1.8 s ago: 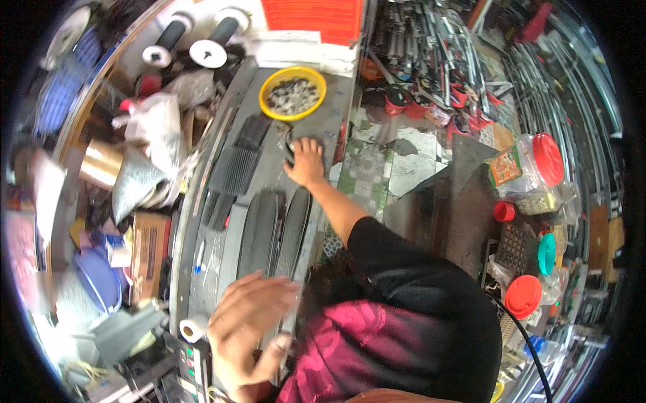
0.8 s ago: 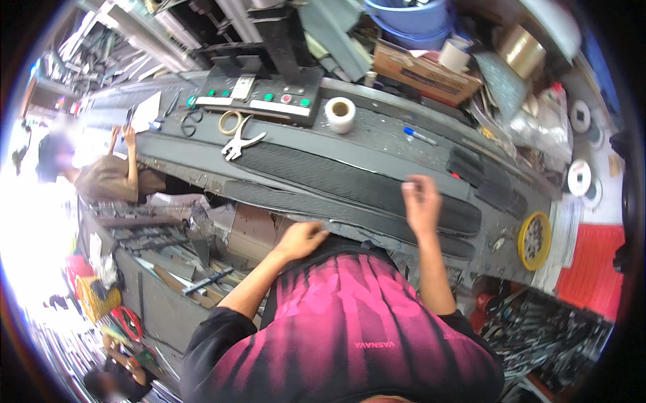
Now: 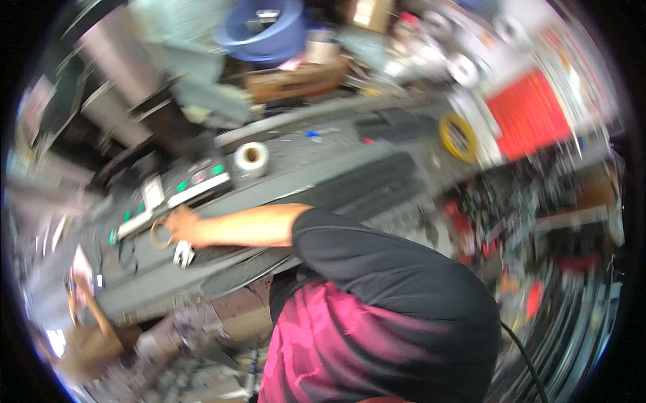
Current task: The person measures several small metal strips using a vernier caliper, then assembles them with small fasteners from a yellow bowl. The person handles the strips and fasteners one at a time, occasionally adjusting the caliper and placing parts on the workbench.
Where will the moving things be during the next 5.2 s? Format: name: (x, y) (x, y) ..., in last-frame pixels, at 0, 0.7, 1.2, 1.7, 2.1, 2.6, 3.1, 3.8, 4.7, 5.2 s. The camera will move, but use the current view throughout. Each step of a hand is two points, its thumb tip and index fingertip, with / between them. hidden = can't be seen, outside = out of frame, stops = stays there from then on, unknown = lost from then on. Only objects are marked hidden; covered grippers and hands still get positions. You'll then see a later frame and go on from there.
silver punch pliers: (185, 250) (280, 224) (374, 196) (419, 176) (412, 179) (413, 174) (422, 174) (427, 169) (426, 172) (420, 176)
wide pleated black mesh with silver edge strips: (328, 198) (328, 198) (328, 198) (328, 198) (331, 195) (332, 194) (339, 194) (341, 192) (357, 184) (346, 189)
left hand: (236, 315)/(233, 313) (271, 290)/(270, 287) (336, 254)/(340, 241) (379, 201)/(381, 192) (372, 192)/(373, 186) (378, 190)/(376, 182) (380, 185)/(378, 177) (377, 184)/(381, 176) (392, 179)/(393, 182) (390, 193)/(389, 191)
right hand: (183, 239)/(181, 236) (187, 249)/(173, 235) (389, 209)/(374, 188) (409, 187)/(403, 176) (404, 199)/(398, 182) (407, 196)/(398, 179) (415, 197)/(406, 178) (419, 191)/(410, 167) (423, 197)/(412, 174) (418, 194)/(405, 178)

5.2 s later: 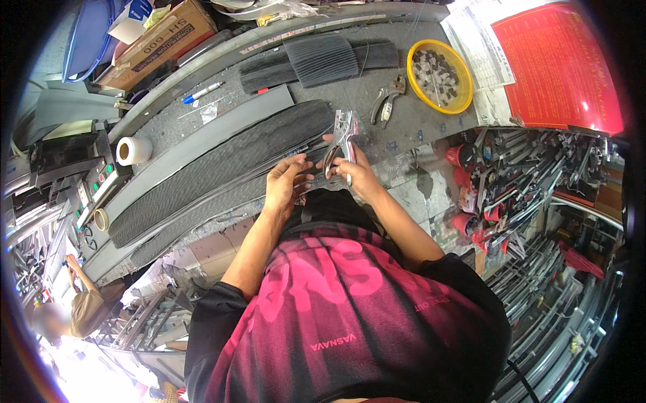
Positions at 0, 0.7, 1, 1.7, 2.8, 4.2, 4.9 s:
silver punch pliers: (342, 139) (344, 134) (342, 136) (336, 135) (436, 163) (316, 159) (313, 156)
left hand: (299, 161)/(304, 156) (292, 141)/(298, 144) (289, 140)/(294, 143) (286, 148)/(293, 147) (292, 141)/(295, 145) (300, 148)/(301, 145) (298, 146)/(301, 143)
right hand: (338, 166)/(327, 138) (341, 156)/(327, 132) (338, 166)/(324, 137) (333, 165)/(320, 134) (417, 155)/(421, 157) (308, 177)/(322, 161) (311, 170)/(318, 158)

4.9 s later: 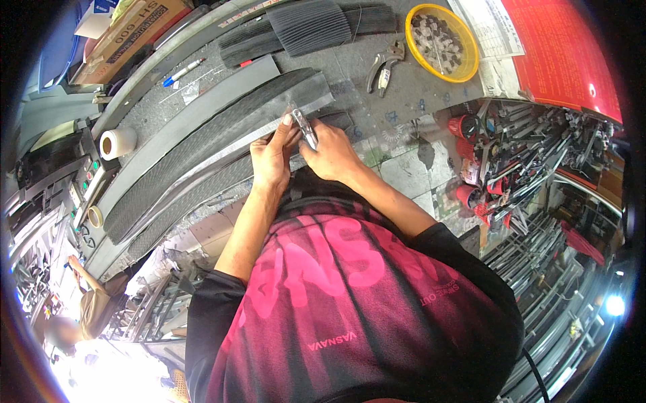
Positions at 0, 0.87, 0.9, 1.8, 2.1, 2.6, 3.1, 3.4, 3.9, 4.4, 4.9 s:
silver punch pliers: (304, 129) (416, 124) (416, 128) (260, 148) (189, 192) (145, 234) (137, 241) (133, 242) stops
wide pleated black mesh with silver edge strips: (210, 146) (200, 147) (202, 146) (180, 168) (164, 179) (156, 186) (143, 197) (135, 201) (129, 206) (127, 209) (124, 211)
left hand: (286, 119)/(290, 116) (273, 118)/(278, 119) (273, 119)/(278, 120) (157, 204)/(170, 198) (132, 227)/(144, 220) (114, 237)/(126, 232) (113, 239)/(119, 236) (112, 241)/(113, 240) (112, 246)/(112, 244) stops
right hand: (303, 144)/(310, 131) (383, 136)/(387, 139) (389, 139)/(395, 141) (254, 177)/(257, 164) (185, 216)/(193, 202) (146, 252)/(155, 236) (137, 255)/(147, 252) (133, 257)/(142, 249) (126, 259)/(134, 248) (129, 256)/(136, 246) (130, 254)/(134, 244)

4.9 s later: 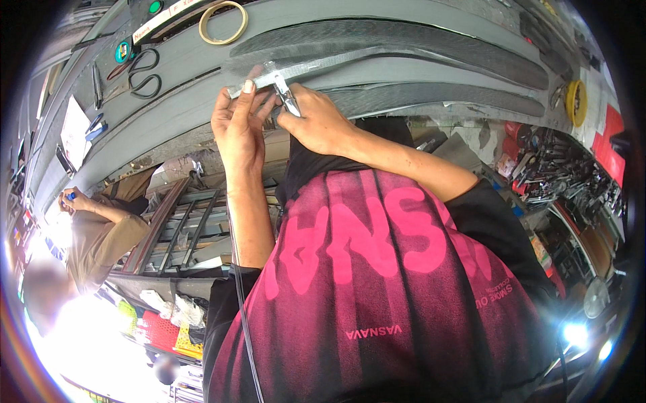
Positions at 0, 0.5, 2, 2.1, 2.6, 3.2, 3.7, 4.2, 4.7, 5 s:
left hand: (248, 87)/(242, 85) (246, 86)/(244, 83) (249, 81)/(241, 80) (248, 81)/(242, 79) (246, 80)/(242, 77) (245, 80)/(241, 77) (245, 80)/(241, 78) (242, 80)/(244, 76) (241, 77)/(244, 69) (239, 77)/(237, 69)

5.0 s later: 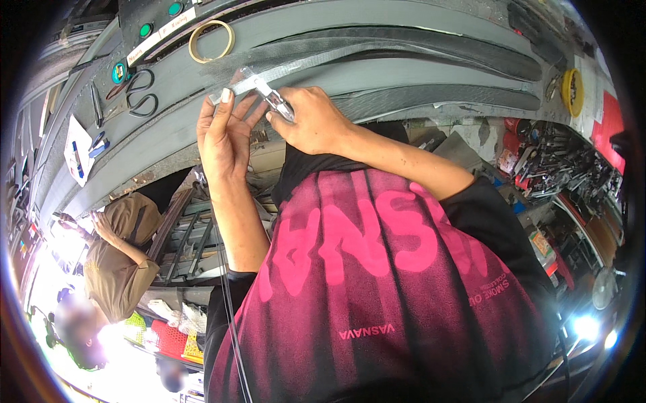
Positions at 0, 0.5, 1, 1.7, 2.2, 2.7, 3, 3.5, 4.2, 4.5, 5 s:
silver punch pliers: (272, 98) (329, 114) (581, 143) (535, 123) (525, 113) (521, 122) (546, 84) (541, 71) (549, 88) (550, 88) (546, 102)
wide pleated black mesh with silver edge strips: (389, 44) (389, 49) (407, 51) (474, 60) (442, 48) (435, 42) (472, 56) (500, 71) (513, 73) (518, 76) (511, 76)
left hand: (228, 95)/(227, 87) (228, 95)/(228, 92) (239, 93)/(227, 92) (449, 71)/(446, 45) (501, 47)/(498, 36) (510, 44)/(509, 40) (520, 57)/(525, 54) (531, 78)/(538, 74) (530, 68)/(527, 72) (532, 70)/(526, 70) (535, 74)/(531, 73)
right hand: (272, 117)/(281, 109) (330, 139)/(339, 140) (570, 137)/(577, 133) (528, 126)/(525, 122) (518, 122)/(512, 113) (515, 135)/(510, 121) (539, 102)/(537, 76) (538, 88)/(531, 63) (547, 107)/(542, 79) (547, 108)/(543, 81) (543, 121)/(540, 102)

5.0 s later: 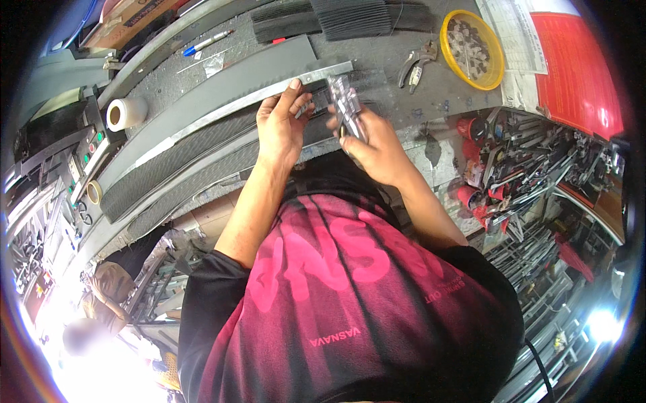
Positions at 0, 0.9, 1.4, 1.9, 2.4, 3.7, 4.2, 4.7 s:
silver punch pliers: (346, 107) (320, 112) (318, 114) (318, 114) (317, 112) (441, 124) (415, 94) (218, 146)
wide pleated black mesh with silver edge strips: (217, 136) (219, 137) (221, 137) (219, 136) (219, 134) (205, 134) stops
left hand: (292, 85)/(292, 88) (296, 99)/(296, 92) (294, 100)/(296, 96) (294, 100)/(295, 95) (290, 98)/(295, 98) (286, 86)/(287, 86) (240, 120)/(245, 111) (107, 191)/(105, 189)
right hand: (345, 141)/(336, 114) (316, 132)/(325, 113) (314, 134)/(322, 114) (314, 133)/(322, 112) (311, 130)/(319, 110) (431, 135)/(445, 132) (396, 112)/(402, 105) (210, 172)/(215, 155)

